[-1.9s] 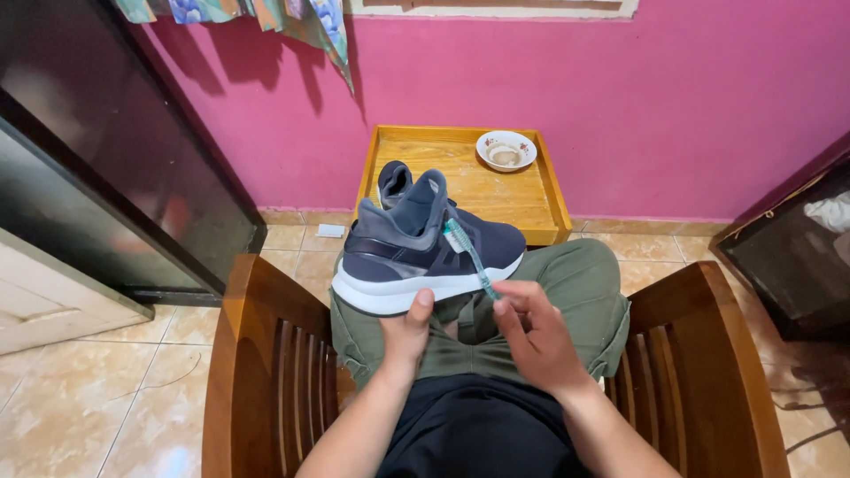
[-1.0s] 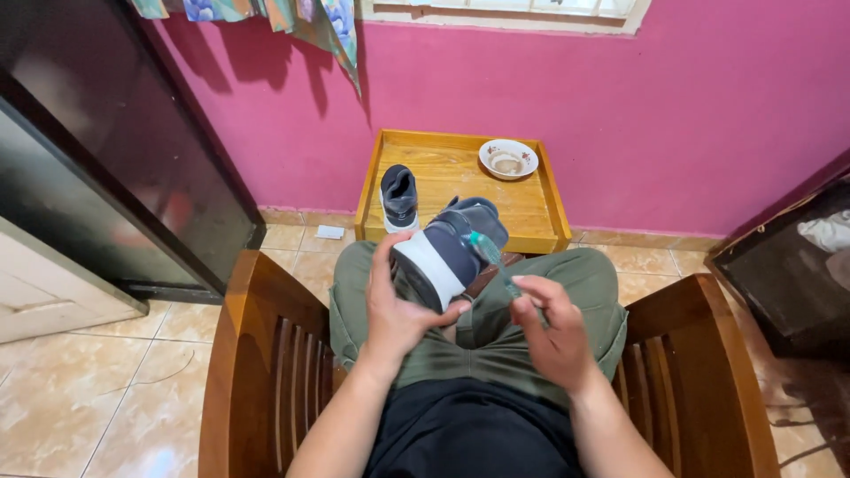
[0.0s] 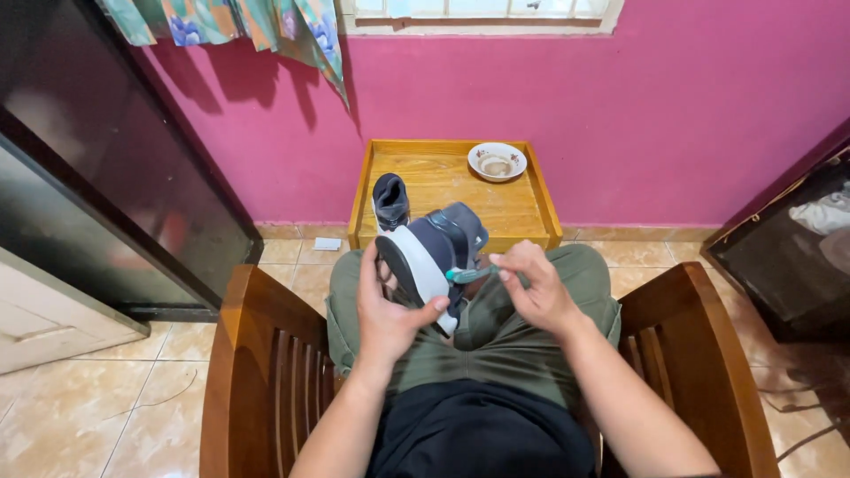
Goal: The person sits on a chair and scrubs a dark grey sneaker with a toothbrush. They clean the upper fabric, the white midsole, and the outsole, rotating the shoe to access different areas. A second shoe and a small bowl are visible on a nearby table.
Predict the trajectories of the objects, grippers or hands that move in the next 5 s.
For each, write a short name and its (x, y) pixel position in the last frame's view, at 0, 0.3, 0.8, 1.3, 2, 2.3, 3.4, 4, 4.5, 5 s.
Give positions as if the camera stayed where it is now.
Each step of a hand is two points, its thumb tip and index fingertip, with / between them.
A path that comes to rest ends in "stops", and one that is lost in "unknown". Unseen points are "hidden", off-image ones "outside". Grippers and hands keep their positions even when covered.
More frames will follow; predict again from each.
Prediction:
dark grey sneaker with white midsole: (433, 258) (432, 274) (433, 279) (432, 280) (445, 285) (424, 277) (423, 254) (426, 247) (416, 238) (435, 256)
teal toothbrush: (483, 271) (472, 231) (494, 272) (500, 283) (523, 260) (511, 276) (512, 291) (506, 271) (494, 285) (515, 247)
left hand: (448, 305)/(383, 238) (437, 308)/(380, 236) (427, 289)/(381, 232) (416, 284)/(383, 231) (391, 273)/(372, 239) (381, 268)/(348, 230) (400, 317)/(413, 312) (428, 325)/(428, 336) (422, 318)/(433, 340) (425, 325)/(435, 348)
right hand: (503, 272)/(492, 262) (504, 233)/(496, 220) (526, 271)/(520, 259) (533, 278)/(526, 265) (544, 263)/(536, 253) (535, 279)/(529, 265) (547, 285)/(545, 275) (538, 280)/(533, 267) (523, 291)/(516, 279) (538, 267)/(533, 253)

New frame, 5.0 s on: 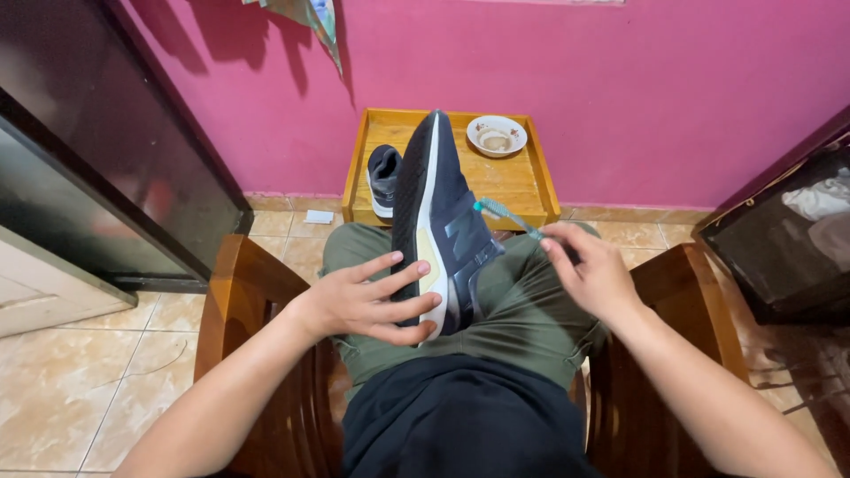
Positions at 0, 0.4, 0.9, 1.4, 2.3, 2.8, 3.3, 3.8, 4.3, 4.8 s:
dark grey sneaker with white midsole: (441, 231) (482, 251) (519, 267) (504, 275) (505, 259) (471, 224) (467, 225) (476, 246) stops
teal toothbrush: (521, 224) (553, 212) (604, 206) (579, 220) (593, 205) (546, 219) (540, 223) (561, 230) (575, 227) (577, 214)
left hand: (428, 303)/(438, 326) (454, 329)/(462, 350) (431, 281)/(466, 293) (474, 350)/(459, 259) (465, 310)/(447, 244) (447, 289)/(409, 225) (451, 297)/(410, 228) (457, 305)/(425, 237) (456, 306)/(427, 238) (449, 297)/(422, 233)
right hand: (544, 245)/(539, 231) (557, 244)/(536, 258) (543, 267)/(548, 236) (498, 304)/(521, 256) (533, 263)/(548, 236) (570, 234)/(571, 237) (571, 233)/(584, 231) (588, 233)/(607, 220) (603, 230)/(621, 223) (603, 217)/(609, 212)

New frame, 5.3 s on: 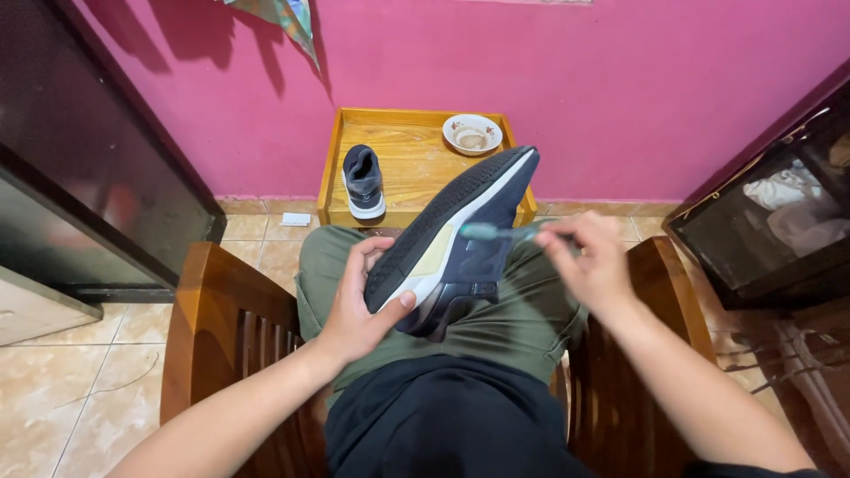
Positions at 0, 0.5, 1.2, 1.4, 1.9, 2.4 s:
dark grey sneaker with white midsole: (452, 242) (441, 223) (415, 198) (421, 200) (442, 209) (439, 201)
teal toothbrush: (511, 234) (483, 275) (482, 240) (465, 267) (512, 224) (484, 235)
left hand: (416, 295)/(392, 240) (406, 284)/(380, 235) (395, 275)/(366, 233) (413, 290)/(358, 232) (430, 309)/(369, 236) (399, 287)/(376, 258)
right hand: (540, 235)/(542, 231) (510, 267)/(510, 262) (514, 254)/(506, 246) (498, 271)/(491, 263) (533, 236)/(538, 210) (514, 257)/(508, 245)

